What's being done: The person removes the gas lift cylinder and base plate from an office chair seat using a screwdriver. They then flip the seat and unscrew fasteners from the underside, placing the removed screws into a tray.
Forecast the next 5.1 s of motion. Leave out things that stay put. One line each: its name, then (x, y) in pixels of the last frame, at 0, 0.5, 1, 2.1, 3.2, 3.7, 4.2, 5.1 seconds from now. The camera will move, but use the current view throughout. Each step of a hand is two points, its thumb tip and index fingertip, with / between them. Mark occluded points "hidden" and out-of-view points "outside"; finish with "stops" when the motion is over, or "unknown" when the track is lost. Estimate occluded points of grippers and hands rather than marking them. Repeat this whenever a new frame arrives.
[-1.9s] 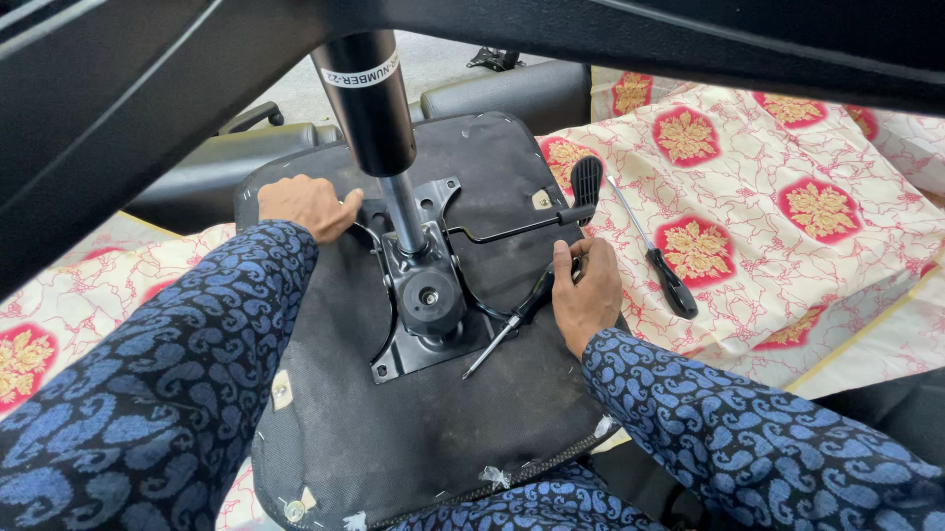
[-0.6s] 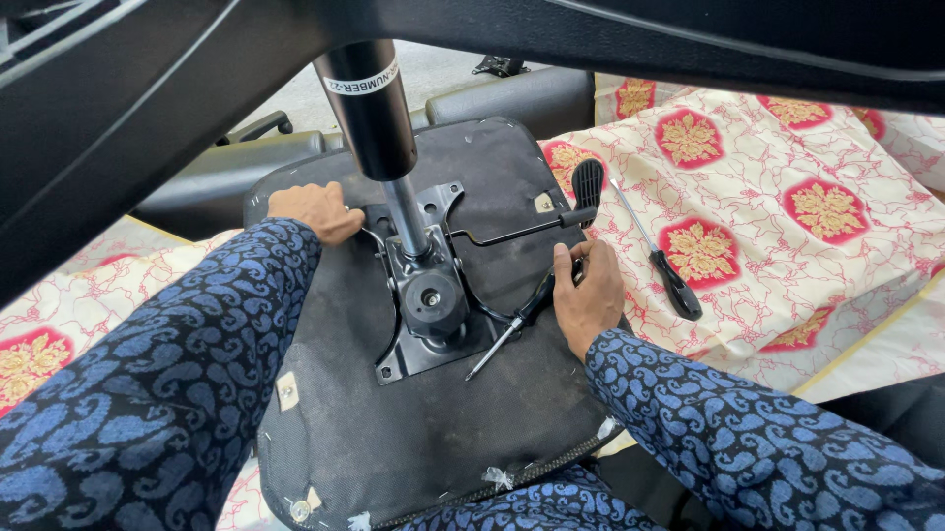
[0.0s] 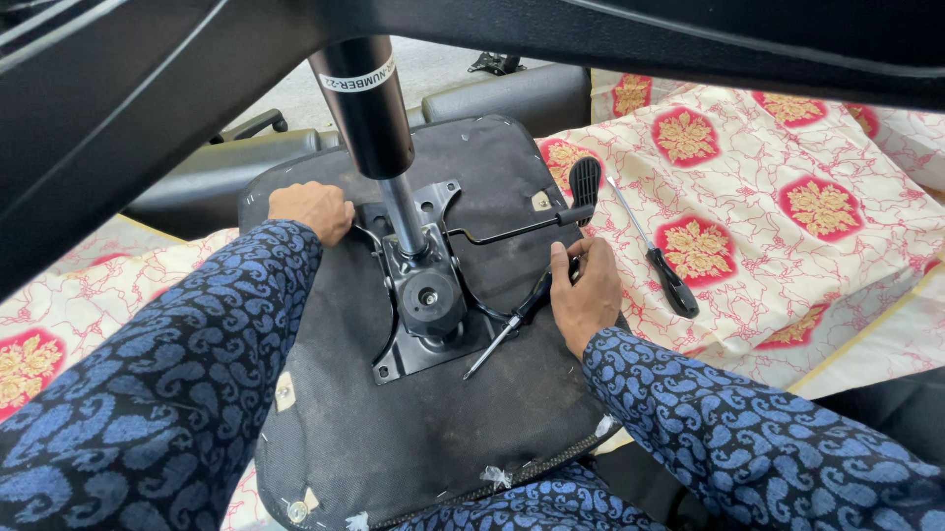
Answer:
chair base with gas lift cylinder and mounting plate: (374, 131) (374, 131) (374, 131) (374, 131) (374, 131) (374, 131) (388, 130) outside
short screwdriver with black handle: (521, 316) (521, 317) (521, 317) (522, 317) (583, 269) stops
left hand: (349, 202)/(331, 213) (350, 203)/(331, 213) (349, 202)/(329, 214) (319, 234)/(324, 255) (191, 409)/(194, 441) (341, 234)/(313, 217) (459, 142)/(424, 124) (610, 30)/(577, 14)
right hand: (556, 246)/(574, 257) (553, 246)/(571, 260) (553, 246)/(571, 259) (564, 245)/(583, 254) (273, 372)/(299, 374) (426, 327)/(461, 272) (409, 329)/(445, 269) (551, 267)/(562, 208)

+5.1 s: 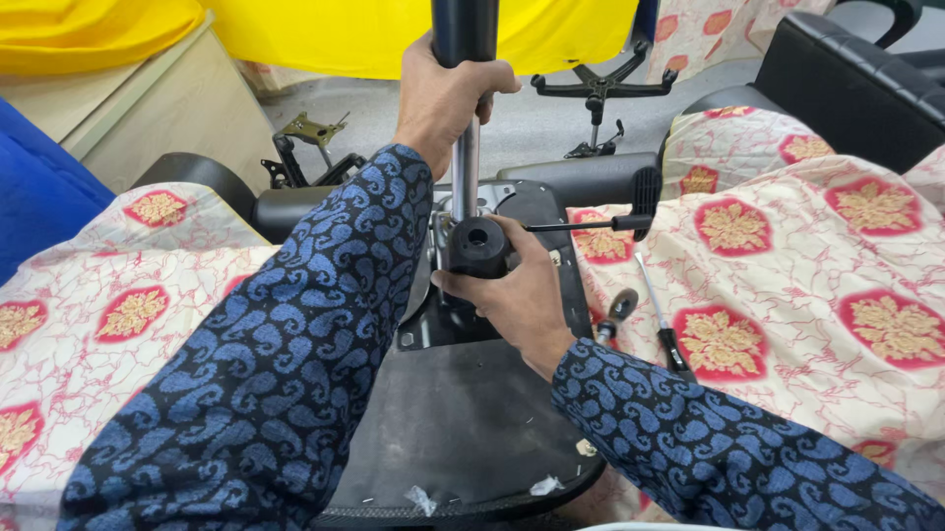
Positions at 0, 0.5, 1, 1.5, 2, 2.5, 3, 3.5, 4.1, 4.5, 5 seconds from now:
chair base with gas lift cylinder and mounting plate: (465, 52) outside (702, 11) (772, 83) (745, 115) (733, 118) (725, 117) (732, 117) (703, 108) (715, 117) (721, 114)
short screwdriver with black handle: (611, 322) (611, 322) (611, 322) (611, 322) (611, 322) (611, 322) (611, 322) (611, 322) (544, 323) (546, 320) (568, 295)
left hand: (507, 81)/(482, 66) (626, 46)/(601, 21) (728, 49)/(702, 31) (809, 105)/(781, 88) (779, 140)/(754, 120) (765, 145)/(746, 118) (766, 139)/(744, 116) (636, 200)/(627, 187) (608, 245)/(585, 235) (596, 246)/(570, 238) (577, 213)/(558, 205)
right hand: (437, 279)/(470, 231) (536, 251)/(554, 212) (644, 249)/(661, 202) (729, 282)/(750, 226) (707, 299)/(727, 243) (696, 298)/(720, 241) (686, 296)/(711, 240) (693, 293)/(718, 237) (683, 290)/(703, 235) (686, 293)/(706, 239) (684, 294)/(733, 231)

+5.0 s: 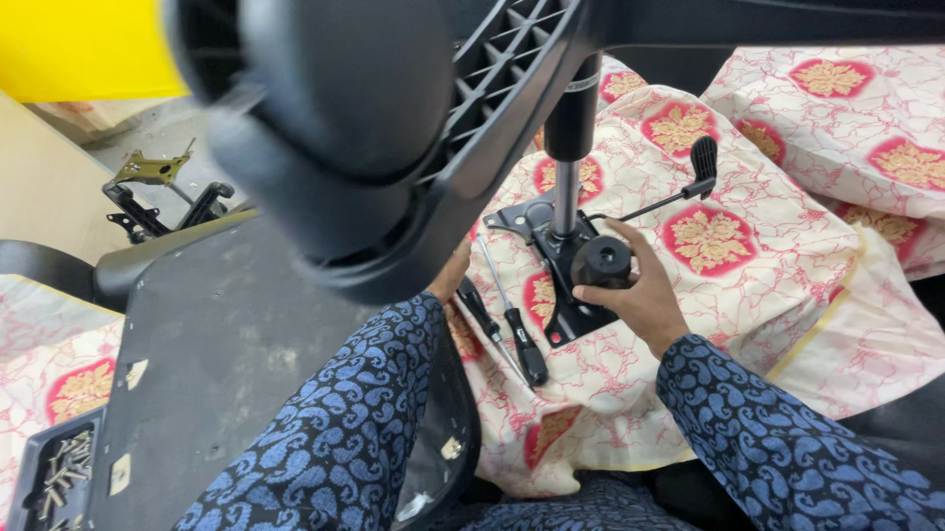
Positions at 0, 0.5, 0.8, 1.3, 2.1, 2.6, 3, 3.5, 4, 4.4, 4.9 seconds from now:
chair base with gas lift cylinder and mounting plate: (570, 124) outside stops
black chair seat: (273, 383) (273, 383) (252, 371) (255, 388) (298, 378) stops
short screwdriver with black handle: (489, 324) (489, 324) (489, 324) (489, 324) (489, 324) (489, 324) (531, 313) (516, 264) (272, 296) (127, 340) (127, 341)
left hand: (471, 234)/(453, 229) (266, 296)/(259, 286) (166, 376)/(131, 348) (155, 417)/(130, 398) (192, 406)/(172, 387) (198, 404)/(178, 387) (194, 409)/(172, 391) (194, 405)/(171, 387) (187, 410)/(149, 389) (194, 406)/(144, 383) (195, 399)/(149, 375)
right hand: (579, 298)/(612, 230) (435, 321)/(447, 296) (329, 377)/(340, 347) (312, 426)/(329, 381) (341, 425)/(358, 382) (432, 342)/(443, 326) (521, 294)/(531, 281) (495, 274)/(519, 252) (274, 263)/(300, 236) (129, 320)/(140, 283) (125, 323)/(129, 289)

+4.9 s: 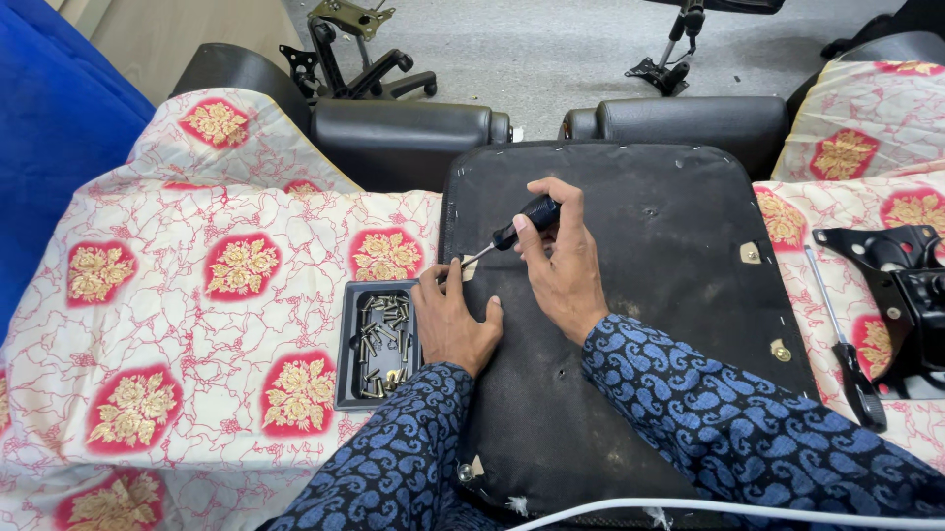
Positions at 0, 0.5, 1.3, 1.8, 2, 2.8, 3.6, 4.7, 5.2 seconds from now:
short screwdriver with black handle: (508, 237) (503, 221) (463, 220) (450, 219) (450, 226) (447, 235) (435, 244) (420, 250) (429, 250)
right hand: (518, 220)/(534, 184) (493, 194)/(487, 162) (468, 202)/(454, 163) (475, 190)/(472, 160) (489, 196)/(478, 169) (488, 187)/(478, 154) (488, 181)/(487, 148) (480, 198)/(466, 171) (484, 199)/(483, 167)

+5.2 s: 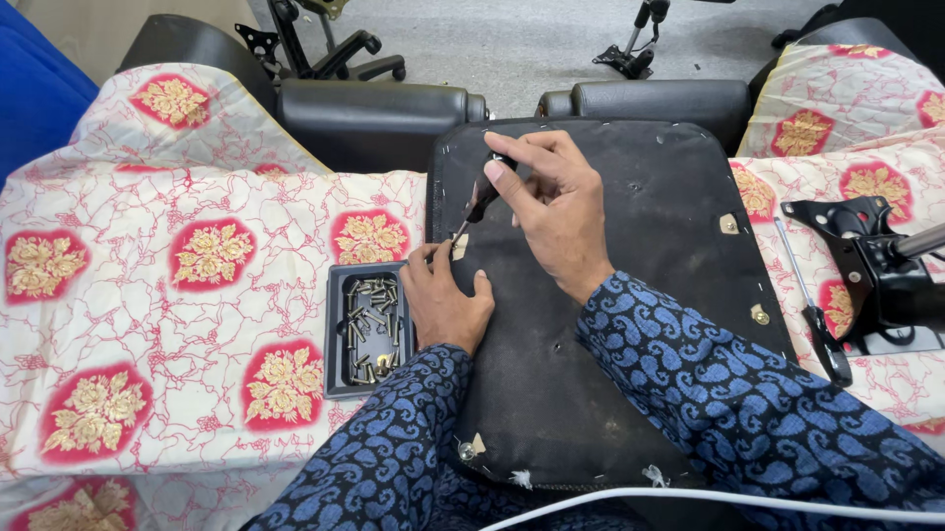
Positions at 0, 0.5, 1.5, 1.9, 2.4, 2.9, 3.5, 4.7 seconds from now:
black chair seat: (602, 299) (602, 299) (602, 299) (602, 299) (602, 299) (602, 299) (594, 303) (552, 301)
short screwdriver with black handle: (475, 211) (481, 206) (484, 205) (479, 205) (476, 204) (472, 196) (458, 205) (442, 217)
small metal screw: (453, 243) (447, 243) (461, 249) (461, 245) (460, 238) (454, 235) (442, 244) (411, 252)
right hand: (492, 173)/(490, 139) (508, 169)/(508, 142) (515, 159)/(503, 136) (495, 162)/(495, 131) (486, 171)/(489, 144) (483, 152)/(483, 132) (480, 163)/(470, 139) (480, 180)/(473, 149)

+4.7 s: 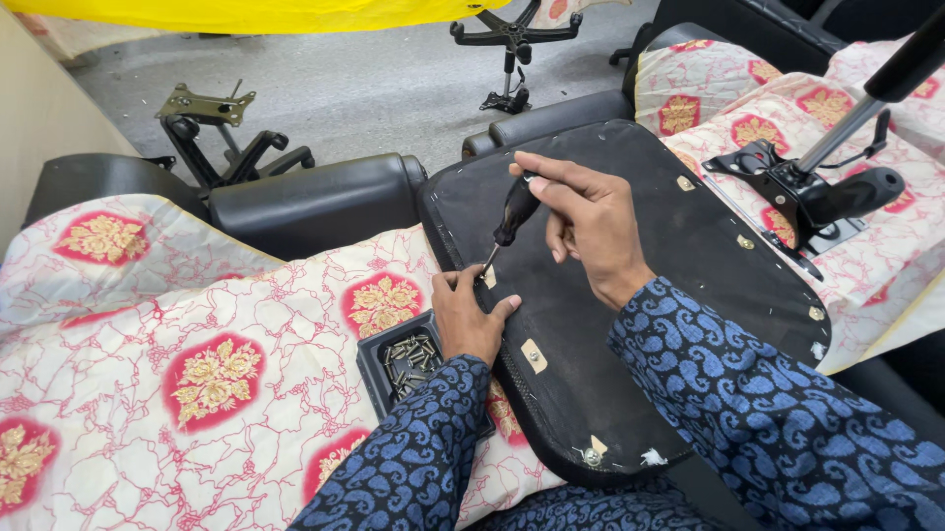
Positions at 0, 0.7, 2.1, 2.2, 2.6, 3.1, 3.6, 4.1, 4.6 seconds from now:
right hand: (539, 186)/(520, 162) (551, 187)/(533, 164) (544, 174)/(539, 154) (536, 168)/(533, 146) (543, 172)/(525, 154) (550, 165)/(535, 145) (554, 164)/(536, 141) (548, 167)/(539, 142) (534, 169)/(528, 149)

